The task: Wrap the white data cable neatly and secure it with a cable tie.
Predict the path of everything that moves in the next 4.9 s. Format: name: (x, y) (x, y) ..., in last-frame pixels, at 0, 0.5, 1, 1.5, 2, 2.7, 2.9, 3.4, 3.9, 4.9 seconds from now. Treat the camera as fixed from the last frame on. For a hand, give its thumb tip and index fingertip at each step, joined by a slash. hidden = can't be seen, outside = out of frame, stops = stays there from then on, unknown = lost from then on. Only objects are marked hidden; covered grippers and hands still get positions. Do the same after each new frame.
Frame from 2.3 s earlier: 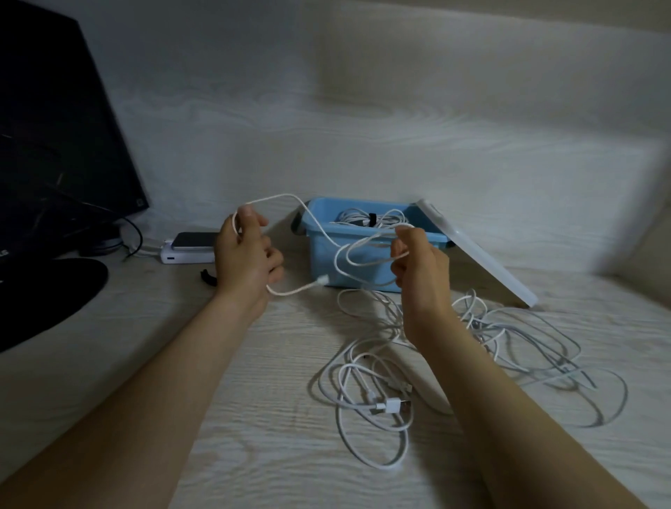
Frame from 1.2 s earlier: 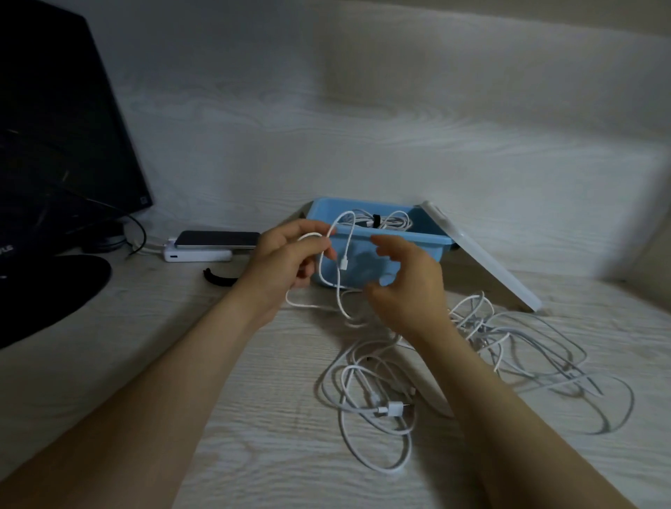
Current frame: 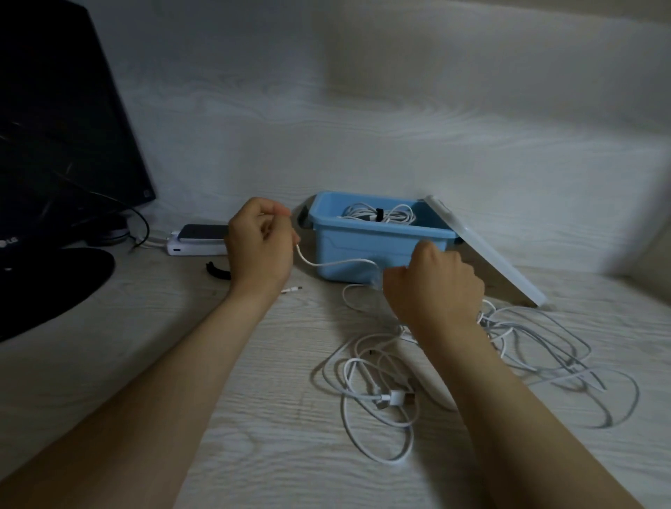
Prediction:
white data cable: (330, 262) (321, 249) (337, 256) (346, 258) (336, 259) (356, 279) (356, 283) (338, 266) (352, 241) (328, 250)
left hand: (278, 222)/(286, 220) (311, 226)/(328, 224) (335, 237)/(351, 245) (333, 263)/(358, 256) (330, 270)/(353, 265) (366, 315)/(383, 282) (360, 315)/(377, 277) (320, 266)/(343, 273) (351, 236)/(344, 251) (318, 196)/(328, 219)
right hand: (401, 269)/(418, 273) (313, 294)/(334, 245) (329, 285)/(339, 281) (331, 284)/(341, 291) (342, 271)/(352, 278) (355, 241)/(373, 265) (358, 242)/(363, 257) (363, 270)/(367, 271) (392, 228)/(390, 244) (425, 236)/(401, 227)

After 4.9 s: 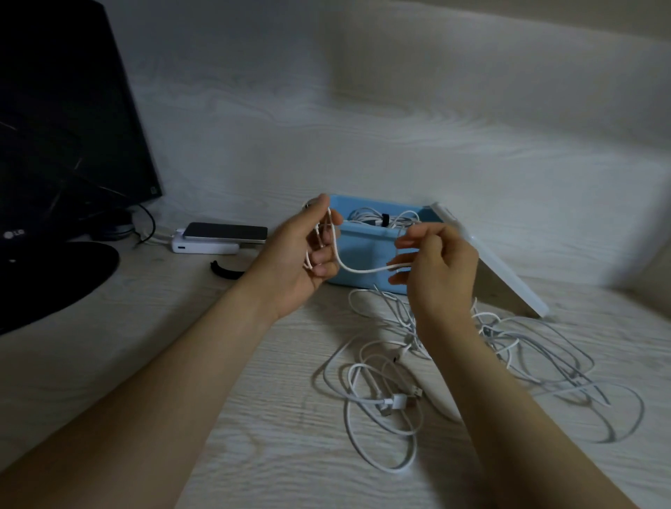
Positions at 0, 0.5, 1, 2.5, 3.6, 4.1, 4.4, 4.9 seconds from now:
white data cable: (335, 254) (315, 257) (344, 269) (304, 270) (333, 256) (309, 255) (318, 255) (331, 263)
left hand: (327, 200)/(337, 222) (320, 235)/(335, 240) (389, 270)/(372, 285) (288, 220)/(302, 233) (323, 211)/(349, 236) (317, 210)/(314, 213) (332, 222)/(333, 212) (333, 214)/(353, 225)
right hand: (433, 243)/(409, 233) (360, 267)/(363, 239) (363, 244)/(370, 247) (358, 271)/(346, 267) (358, 260)/(359, 267) (316, 298)/(323, 276) (313, 289)/(329, 275) (346, 255)/(342, 270)

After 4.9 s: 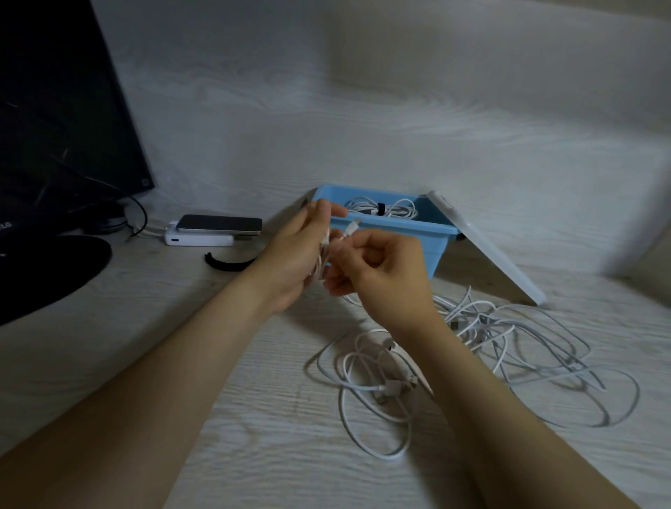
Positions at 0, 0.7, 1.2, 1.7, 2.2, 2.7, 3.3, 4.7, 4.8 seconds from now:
white data cable: (325, 252) (363, 260) (351, 275) (350, 291) (290, 218) (306, 246) (326, 222) (283, 229) (293, 222)
black cable tie: hidden hidden hidden hidden hidden hidden (358, 245) (371, 227) (375, 229)
bunch of black cable ties: (230, 265) (230, 265) (230, 265) (230, 265) (230, 265) (297, 274) (350, 275) (298, 293) (282, 270)
left hand: (326, 202)/(347, 213) (363, 290)/(356, 209) (369, 301)/(369, 289) (367, 281)/(366, 308) (284, 226)/(276, 246) (287, 277)/(291, 269) (353, 251)/(350, 255) (280, 246)/(277, 252) (283, 240)/(284, 245)
right hand: (340, 244)/(337, 258) (346, 241)/(368, 255) (368, 238)/(377, 270) (366, 227)/(375, 279) (357, 243)/(347, 261) (341, 261)/(340, 285) (365, 245)/(354, 248) (377, 231)/(372, 244) (376, 233)/(373, 242)

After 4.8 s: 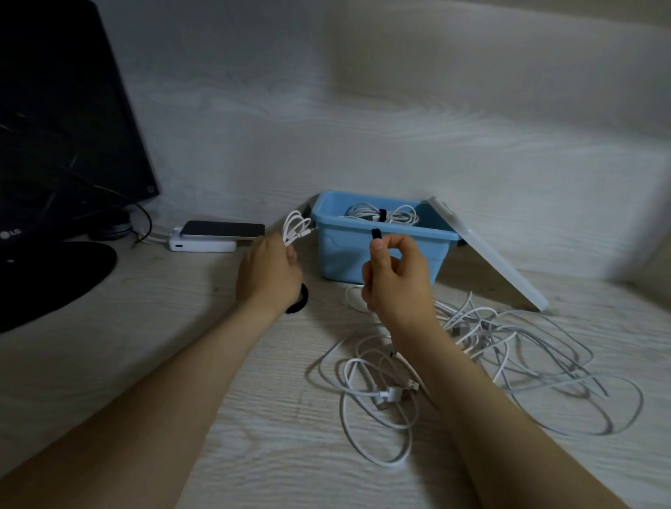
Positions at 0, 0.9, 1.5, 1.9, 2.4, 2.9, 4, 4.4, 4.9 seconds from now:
white data cable: (295, 229) (383, 278) (376, 281) (359, 240) (377, 240) (377, 238) (373, 252) (369, 266) (359, 270)
black cable tie: (376, 235) (424, 241) (414, 243) (395, 216) (358, 250) (356, 240) (356, 237) (368, 251) (378, 254)
left hand: (285, 246)/(286, 251) (382, 254)/(387, 291) (373, 278)/(387, 297) (343, 248)/(363, 263) (356, 249)/(378, 256) (352, 251)/(364, 259) (353, 239)/(375, 241) (362, 256)/(357, 275) (368, 272)/(373, 266)
right hand: (377, 239)/(374, 248) (411, 228)/(404, 270) (396, 227)/(400, 271) (396, 230)/(388, 235) (364, 245)/(362, 267) (361, 240)/(360, 270) (373, 252)/(366, 243) (378, 244)/(371, 247) (378, 245)/(379, 249)

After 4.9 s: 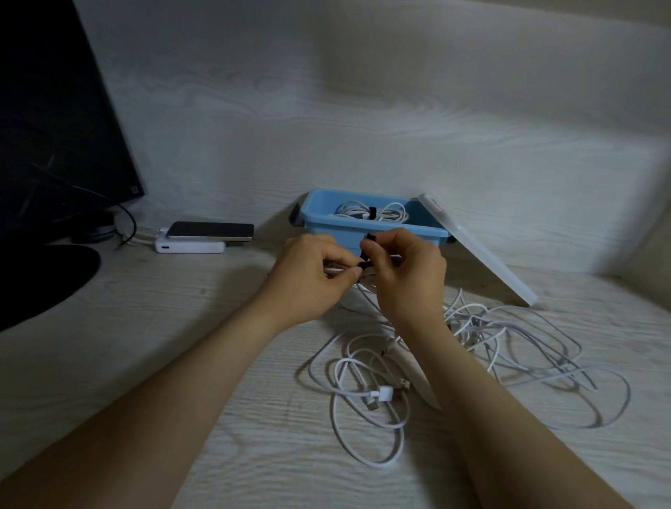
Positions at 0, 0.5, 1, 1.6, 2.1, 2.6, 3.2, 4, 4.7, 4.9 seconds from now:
white data cable: (348, 269) (347, 270) (351, 269) (354, 272) (344, 266) (339, 271) (343, 270) (331, 269) (364, 237) (364, 230)
black cable tie: (367, 252) (372, 256) (379, 255) (372, 258) (353, 259) (342, 267) (353, 267) (345, 275) (378, 246) (371, 243)
left hand: (357, 271)/(363, 264) (364, 266)/(371, 266) (371, 270)/(375, 266) (358, 277)/(365, 273) (348, 265)/(344, 267) (331, 267)/(327, 288) (338, 252)/(334, 276) (334, 256)/(321, 285) (304, 280)/(311, 273) (286, 286)/(299, 276)
right hand: (368, 243)/(368, 247) (379, 241)/(376, 244) (385, 238)/(383, 244) (378, 240)/(379, 250) (355, 248)/(359, 258) (345, 259)/(345, 261) (351, 273)/(346, 262) (337, 279)/(336, 271) (375, 249)/(375, 250) (362, 238)/(372, 222)

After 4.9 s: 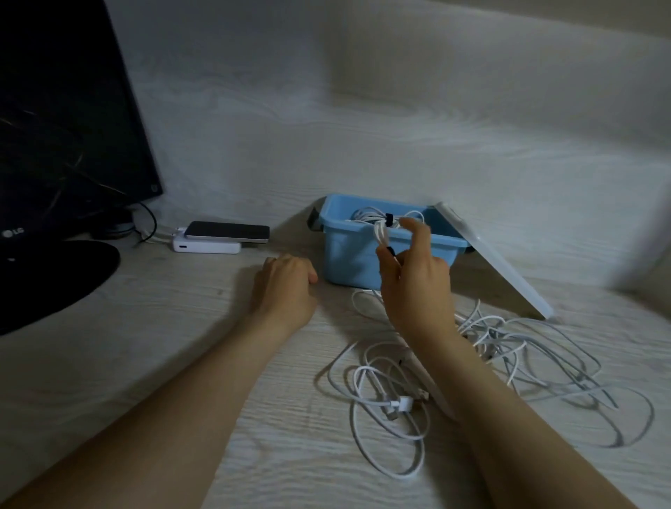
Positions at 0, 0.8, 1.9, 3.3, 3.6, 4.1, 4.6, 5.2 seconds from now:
white data cable: (385, 237) (345, 208) (346, 215) stops
white USB cable: (383, 404) (383, 404) (359, 371) (398, 272) (419, 244) (383, 259) (328, 249) (347, 264)
left hand: (302, 289)/(315, 280) (331, 284)/(340, 278) (354, 316)/(365, 314) (319, 277)/(338, 282) (318, 286)/(348, 287) (381, 248)/(382, 274) (318, 224)/(337, 249) (326, 222)/(336, 263)
right hand: (382, 246)/(392, 230) (353, 209)/(347, 207) (394, 320)/(398, 284) (429, 256)/(415, 268) (447, 227)/(430, 231) (403, 262)/(392, 247) (372, 334)/(360, 317) (400, 269)/(390, 286)

